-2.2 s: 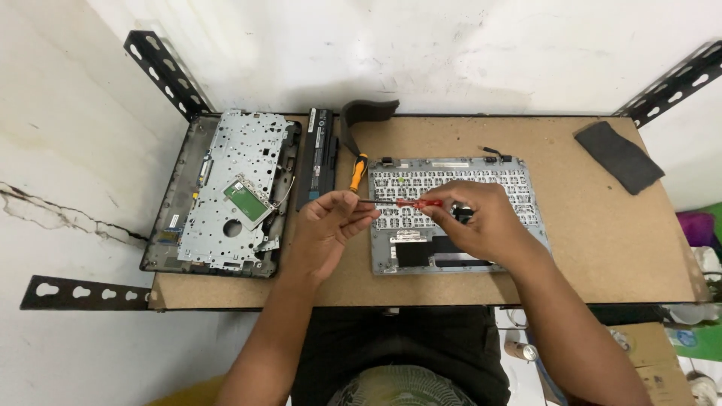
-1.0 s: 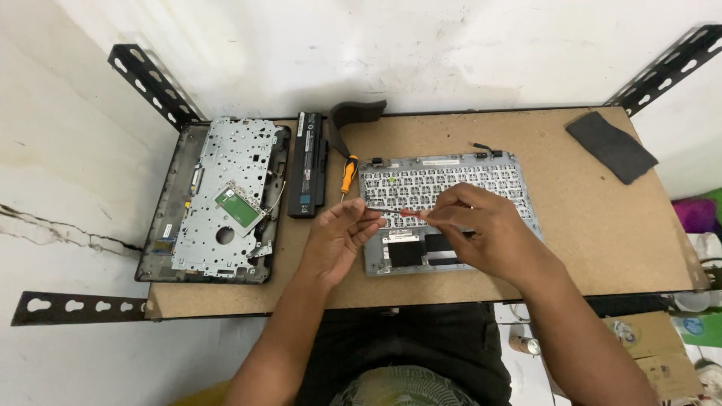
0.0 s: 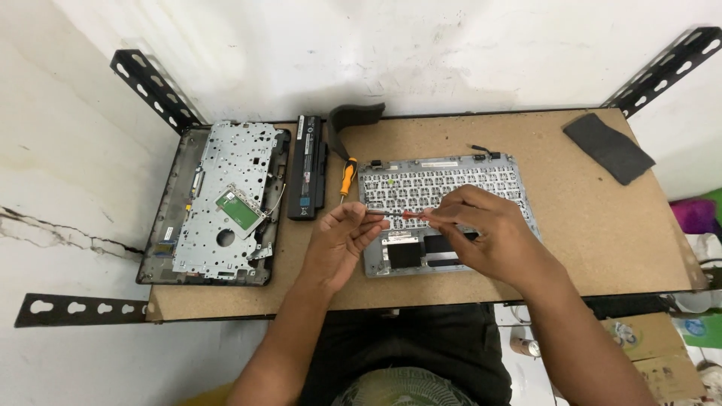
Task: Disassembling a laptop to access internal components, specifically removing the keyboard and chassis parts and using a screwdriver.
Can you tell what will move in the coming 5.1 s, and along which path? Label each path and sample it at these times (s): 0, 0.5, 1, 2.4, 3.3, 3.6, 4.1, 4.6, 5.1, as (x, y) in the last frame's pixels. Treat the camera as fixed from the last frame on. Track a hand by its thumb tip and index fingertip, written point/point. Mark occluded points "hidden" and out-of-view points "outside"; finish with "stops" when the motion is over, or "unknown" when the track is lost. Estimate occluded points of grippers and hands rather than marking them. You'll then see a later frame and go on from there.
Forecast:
red-handled screwdriver: (411, 214) (411, 217) (412, 221) (415, 221) (423, 192) (419, 157) (396, 148) (392, 148) (384, 154)
left hand: (360, 206)/(365, 210) (357, 204)/(364, 208) (355, 206)/(361, 209) (362, 209)/(370, 208) (375, 195)/(374, 195) (375, 173)/(377, 166) (363, 167)/(378, 164) (366, 171)/(375, 171) (371, 168)/(373, 170)
right hand: (437, 222)/(422, 221) (435, 228)/(422, 221) (430, 232)/(421, 218) (436, 222)/(433, 219) (414, 193)/(408, 187) (414, 157)/(410, 149) (388, 147)/(391, 143) (384, 149)/(384, 145) (375, 156)/(375, 153)

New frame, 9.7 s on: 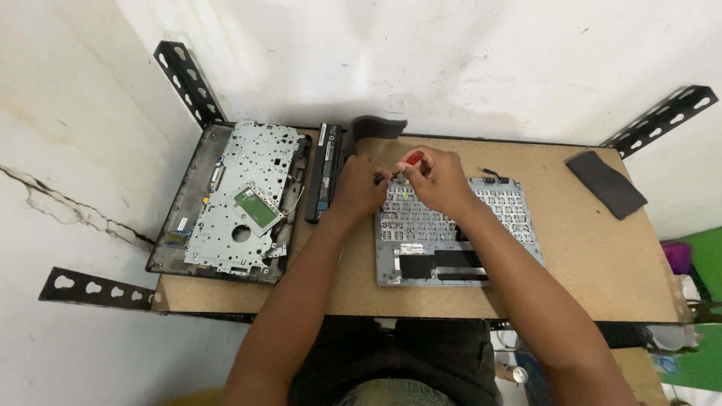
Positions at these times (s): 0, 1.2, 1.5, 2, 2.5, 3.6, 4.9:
left hand: (388, 181)/(381, 180) (397, 180)/(394, 175) (396, 181)/(397, 174) (392, 182)/(391, 179) (388, 183)/(391, 171) (395, 175)/(387, 182) (409, 162)/(399, 167)
right hand: (400, 165)/(400, 164) (410, 158)/(409, 160) (409, 163)/(407, 162) (403, 171)/(400, 167) (406, 168)/(403, 165) (390, 166)/(393, 166) (394, 153)/(389, 144)

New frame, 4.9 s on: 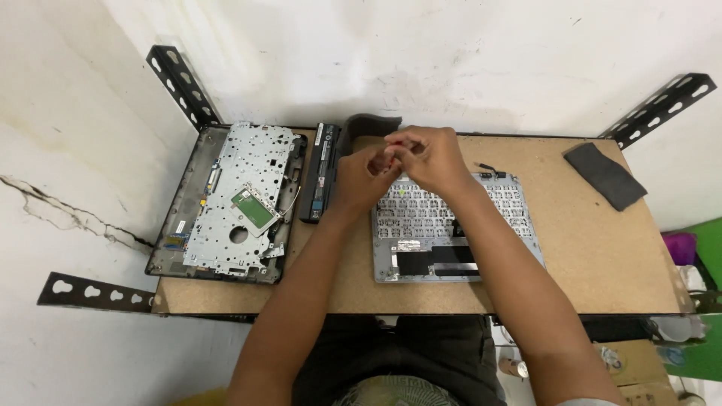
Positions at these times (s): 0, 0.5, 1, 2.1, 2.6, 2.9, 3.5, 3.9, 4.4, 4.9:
right hand: (388, 151)/(382, 142) (393, 143)/(385, 137) (391, 136)/(382, 129) (394, 145)/(384, 142) (394, 146)/(389, 141) (384, 150)/(397, 147) (388, 147)/(390, 146) (384, 149)/(392, 147) (392, 148)/(395, 147) (391, 149)/(385, 143)

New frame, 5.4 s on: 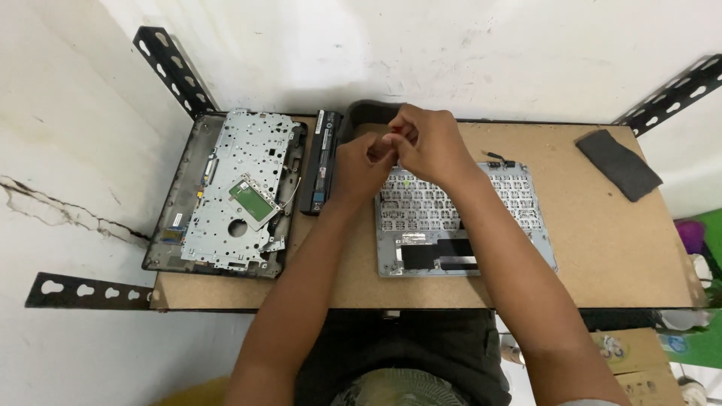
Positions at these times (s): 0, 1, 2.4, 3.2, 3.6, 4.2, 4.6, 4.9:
red-handled screwdriver: (394, 133) (398, 133) (407, 136) (418, 149) (396, 166) stops
left hand: (399, 144)/(388, 158) (403, 146)/(396, 151) (358, 127)/(360, 133) (255, 197)/(245, 179) (266, 217)/(251, 183) (255, 227)/(250, 191) (258, 223)/(272, 211) (262, 227)/(275, 205)
right hand: (390, 136)/(392, 130) (392, 132)/(398, 130) (411, 133)/(408, 128) (418, 148)/(405, 141) (393, 164)/(384, 162) (395, 168)/(386, 167) stops

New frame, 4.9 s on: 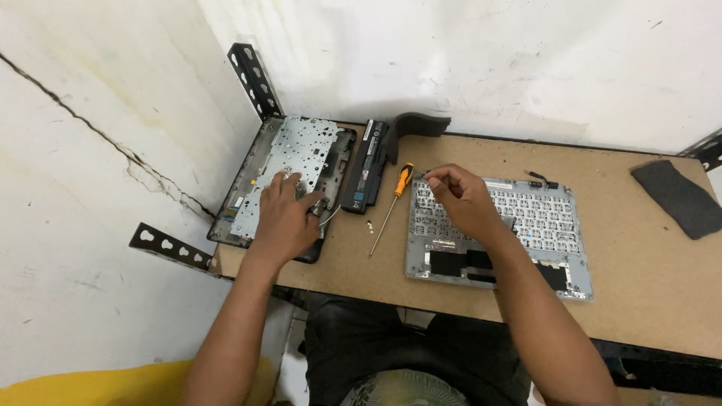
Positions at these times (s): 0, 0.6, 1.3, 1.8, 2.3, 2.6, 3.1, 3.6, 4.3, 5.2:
left hand: (308, 217)/(321, 200) (314, 222)/(323, 196) (318, 220)/(321, 196) (328, 214)/(327, 191) (319, 217)/(323, 190) (321, 216)/(322, 191) (346, 210)/(345, 180) (427, 192)/(427, 159) (422, 199)/(421, 165) (325, 213)/(343, 177)
right hand: (432, 177)/(425, 177) (435, 177)/(429, 177) (431, 183)/(427, 183) (432, 183)/(428, 182) (431, 185)/(427, 184) (431, 184)/(427, 184) (432, 186)/(426, 184) (446, 176)/(436, 174) (439, 186)/(430, 187) (432, 191)/(425, 193)

